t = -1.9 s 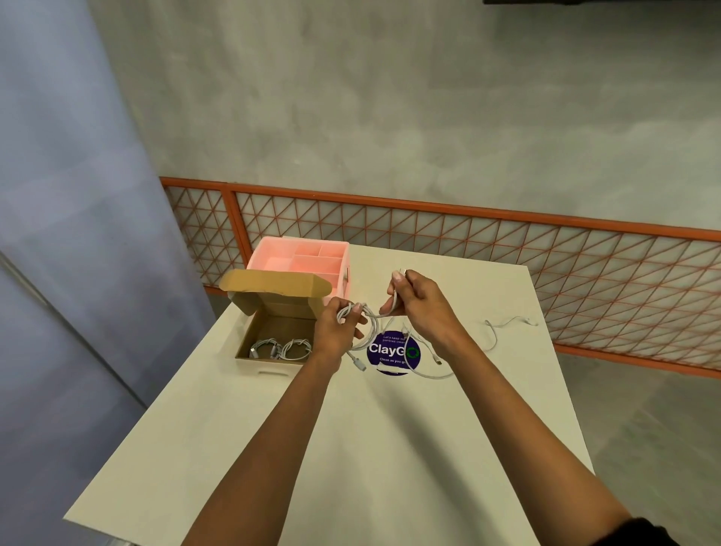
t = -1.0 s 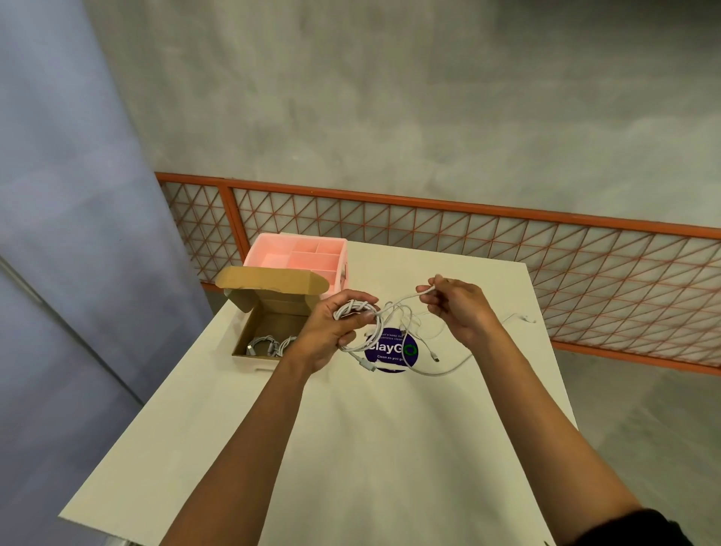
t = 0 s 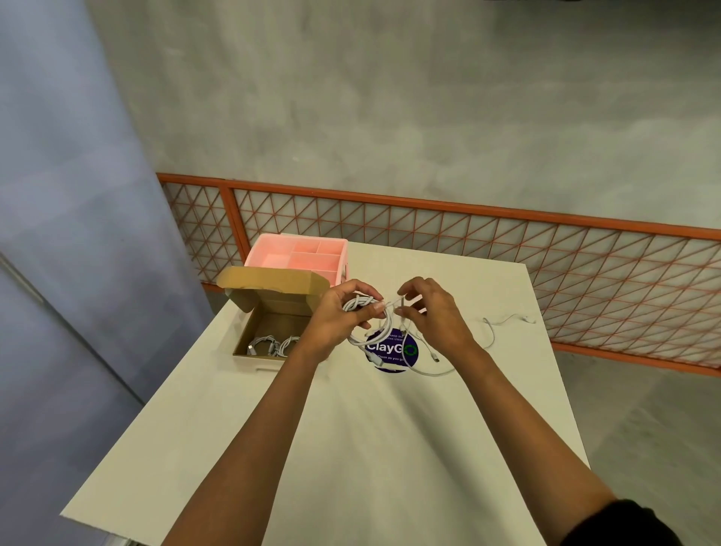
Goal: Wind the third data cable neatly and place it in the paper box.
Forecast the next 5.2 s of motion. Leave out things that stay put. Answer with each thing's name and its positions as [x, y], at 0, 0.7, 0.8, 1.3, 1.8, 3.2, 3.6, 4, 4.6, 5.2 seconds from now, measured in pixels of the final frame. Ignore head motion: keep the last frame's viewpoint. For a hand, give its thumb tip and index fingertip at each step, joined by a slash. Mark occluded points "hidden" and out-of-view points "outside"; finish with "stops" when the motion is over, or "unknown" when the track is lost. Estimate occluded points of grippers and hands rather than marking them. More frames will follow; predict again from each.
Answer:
left hand: [382, 306]/[380, 298] [377, 295]/[388, 283] [374, 292]/[388, 279] [371, 294]/[378, 294] [364, 299]/[369, 301] [379, 311]/[379, 304] [384, 309]/[388, 299] [387, 301]/[392, 293] [387, 299]/[390, 293] [394, 298]/[385, 272]
right hand: [400, 305]/[402, 298] [390, 298]/[378, 302] [379, 296]/[374, 302] [389, 313]/[384, 308] [387, 302]/[377, 309] [402, 317]/[401, 311] [400, 308]/[400, 308] [395, 309]/[396, 306] [384, 309]/[380, 314] [384, 314]/[375, 317]

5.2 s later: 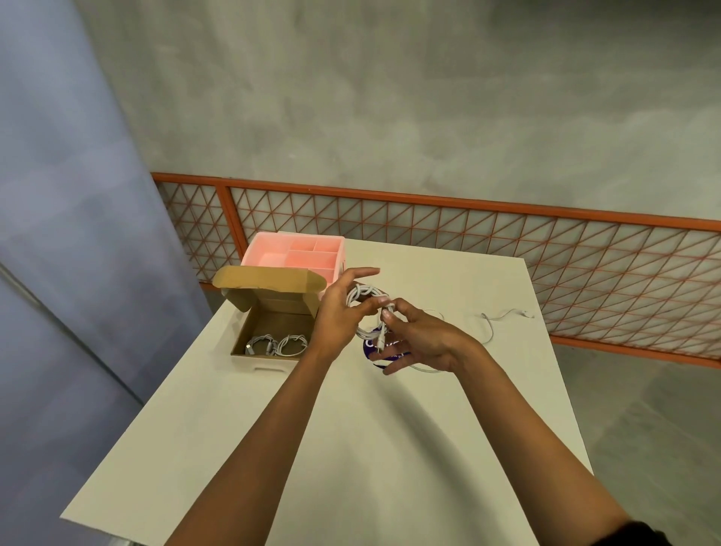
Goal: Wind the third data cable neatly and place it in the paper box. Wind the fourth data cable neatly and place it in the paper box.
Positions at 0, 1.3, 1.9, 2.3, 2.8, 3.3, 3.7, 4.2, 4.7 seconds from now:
white data cable: [370, 310] [373, 313] [371, 319] [337, 350] [272, 330] stops
left hand: [390, 296]/[381, 269] [361, 303]/[366, 298] [353, 307]/[359, 299] [320, 340]/[324, 333] [239, 344]/[229, 335] [243, 354]/[230, 334] [241, 355]/[233, 341] [285, 364]/[283, 355] [370, 354]/[378, 338]
right hand: [380, 312]/[372, 315] [386, 314]/[379, 312] [383, 315]/[375, 324] [351, 345]/[350, 349] [284, 332]/[286, 338] [279, 319]/[285, 327] [282, 317]/[287, 322] [321, 345]/[316, 345] [414, 330]/[413, 331]

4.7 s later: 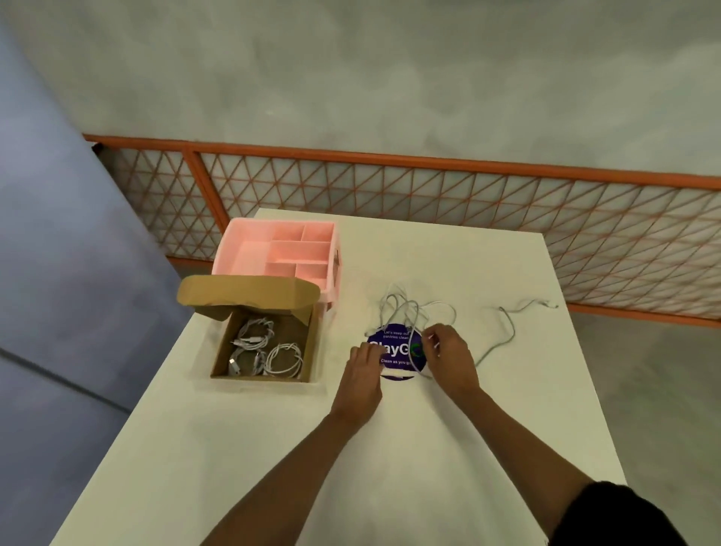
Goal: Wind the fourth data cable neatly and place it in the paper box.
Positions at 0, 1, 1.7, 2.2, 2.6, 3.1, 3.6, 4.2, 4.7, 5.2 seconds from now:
light grey data cable: [428, 377] [424, 352] [429, 345] [413, 387] [392, 444] [408, 433] [404, 403] [378, 395] [358, 386] [349, 397]
left hand: [377, 367]/[385, 347] [387, 372]/[388, 360] [385, 357]/[394, 336] [368, 315]/[382, 344] [357, 339]/[378, 343] [365, 374]/[394, 386] [356, 371]/[380, 390] [354, 373]/[376, 372] [339, 333]/[362, 320] [350, 343]/[366, 331]
right hand: [427, 337]/[425, 337] [433, 361]/[427, 351] [442, 355]/[435, 348] [411, 405]/[410, 415] [387, 429]/[382, 450] [362, 356]/[375, 373] [375, 312]/[385, 335] [391, 329]/[395, 359] [385, 409]/[367, 415] [358, 397]/[364, 422]

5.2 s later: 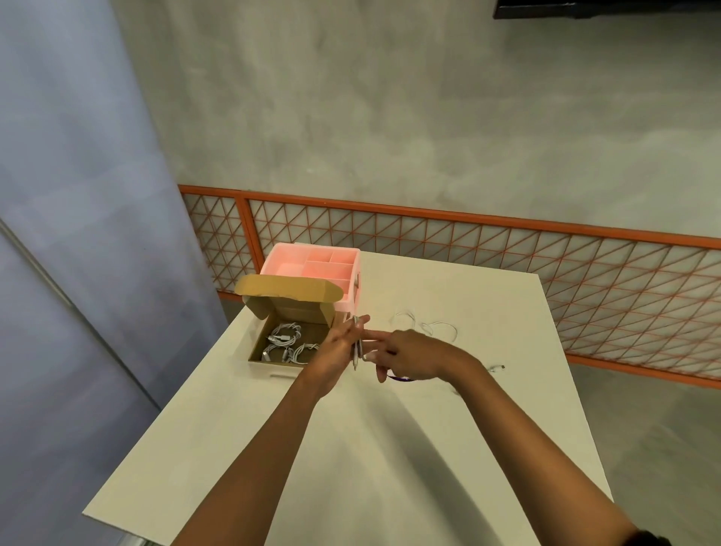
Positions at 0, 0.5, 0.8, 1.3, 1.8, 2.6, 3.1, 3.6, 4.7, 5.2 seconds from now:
light grey data cable: [360, 347] [383, 324] [382, 327] [389, 321] [393, 334] [388, 341] [383, 334] [379, 334] [392, 335] [398, 346]
left hand: [363, 321]/[376, 317] [376, 319]/[396, 329] [375, 309]/[374, 325] [374, 315]/[367, 335] [381, 325]/[382, 340] [382, 319]/[373, 339] [373, 311]/[379, 325] [370, 302]/[389, 292] [403, 322]/[404, 307] [410, 335]/[430, 333]
right hand: [367, 350]/[370, 372] [395, 290]/[394, 303] [380, 323]/[379, 333] [389, 304]/[407, 319] [394, 293]/[411, 322] [391, 289]/[394, 330] [403, 289]/[403, 309] [395, 355]/[393, 370] [401, 305]/[421, 338] [407, 276]/[415, 295]

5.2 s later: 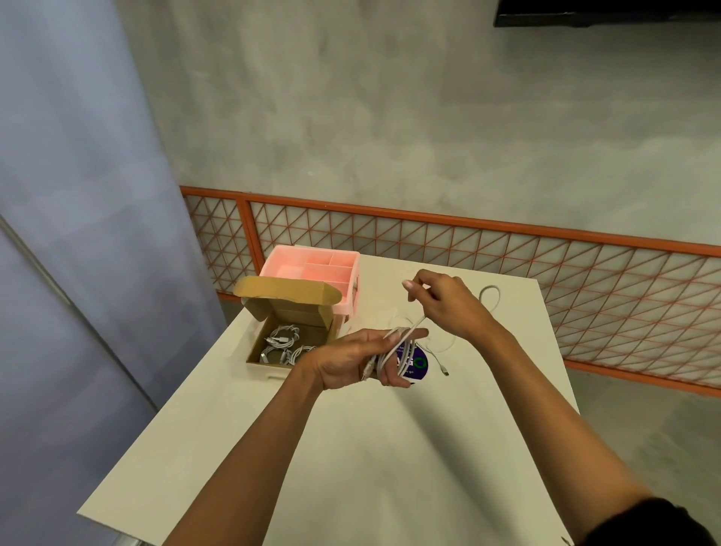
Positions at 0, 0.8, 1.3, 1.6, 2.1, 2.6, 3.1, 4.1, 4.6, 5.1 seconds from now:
light grey data cable: [394, 349] [394, 331] [393, 336] [388, 329] [376, 318] [391, 338] [396, 348] [390, 333] [382, 330] [379, 330]
left hand: [406, 339]/[426, 337] [371, 297]/[384, 322] [381, 314]/[389, 330] [370, 301]/[368, 324] [353, 290]/[347, 314] [381, 309]/[361, 331] [390, 318]/[367, 338] [379, 304]/[361, 326] [366, 301]/[362, 327] [362, 302]/[367, 327]
right hand: [405, 279]/[412, 299] [407, 287]/[404, 331] [397, 293]/[405, 326] [408, 295]/[393, 321] [420, 346]/[414, 350] [447, 294]/[434, 296] [428, 304]/[416, 304] [402, 330]/[391, 329] [394, 323]/[398, 336] [402, 285]/[399, 314]

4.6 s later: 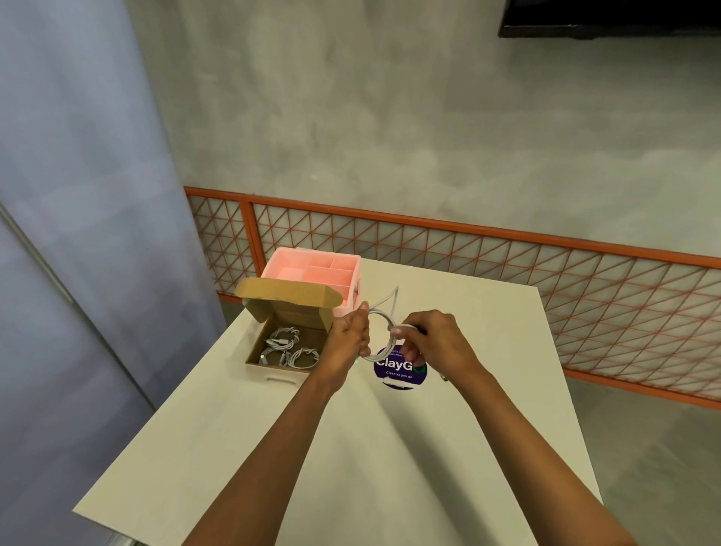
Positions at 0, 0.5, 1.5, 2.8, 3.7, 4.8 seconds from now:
light grey data cable: [382, 333] [379, 333] [378, 329] [389, 335] [382, 339] [371, 322]
left hand: [367, 305]/[362, 330] [363, 305]/[367, 330] [370, 297]/[371, 319] [372, 311]/[383, 331] [373, 302]/[384, 324] [374, 299]/[375, 301]
right hand: [394, 326]/[398, 340] [403, 289]/[399, 318] [389, 351]/[388, 338] [412, 295]/[404, 306] [406, 320]/[377, 321] [425, 333]/[413, 341]

